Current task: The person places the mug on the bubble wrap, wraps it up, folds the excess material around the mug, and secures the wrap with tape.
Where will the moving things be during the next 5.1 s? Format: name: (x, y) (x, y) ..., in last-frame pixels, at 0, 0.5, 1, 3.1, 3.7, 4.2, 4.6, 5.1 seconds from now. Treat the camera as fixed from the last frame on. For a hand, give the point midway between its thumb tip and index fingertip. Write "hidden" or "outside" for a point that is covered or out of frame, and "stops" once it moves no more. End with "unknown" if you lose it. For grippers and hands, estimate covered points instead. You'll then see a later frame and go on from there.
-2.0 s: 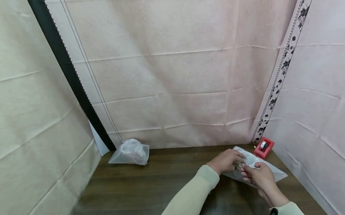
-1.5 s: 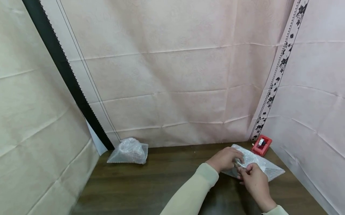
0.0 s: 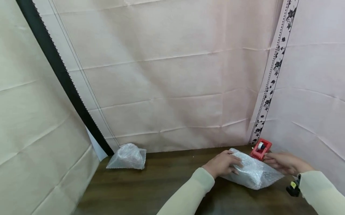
left hand: (240, 171) (238, 168) (238, 169) (237, 173) (234, 173) (234, 174) (235, 174) (233, 168)
right hand: (264, 158) (252, 158) (252, 153) unknown

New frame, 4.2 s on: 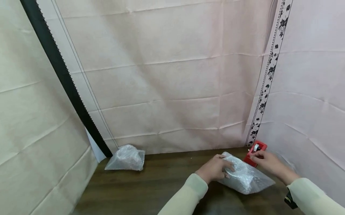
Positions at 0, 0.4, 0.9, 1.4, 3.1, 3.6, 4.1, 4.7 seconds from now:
left hand: (231, 175) (231, 175) (229, 169) (230, 166) (236, 172) (236, 172) (237, 171) (235, 170)
right hand: (249, 158) (249, 166) (248, 174) (247, 180) unknown

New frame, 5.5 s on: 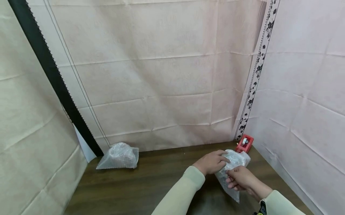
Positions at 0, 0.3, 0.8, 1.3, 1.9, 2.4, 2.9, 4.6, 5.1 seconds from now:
right hand: (225, 175) (225, 177) (230, 180) (230, 169) (228, 174) (233, 169) (240, 149) unknown

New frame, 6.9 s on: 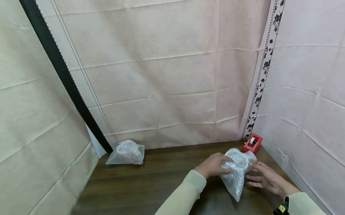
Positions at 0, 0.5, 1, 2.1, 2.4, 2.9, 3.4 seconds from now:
bubble-wrapped mug: (237, 169) (235, 169) (232, 169) (198, 166) (188, 164) (172, 160) (163, 157)
left hand: (232, 167) (227, 162) (224, 163) (190, 161) (180, 160) (165, 157) (155, 154)
right hand: (250, 162) (248, 162) (244, 162) (209, 158) (198, 155) (180, 152) (171, 149)

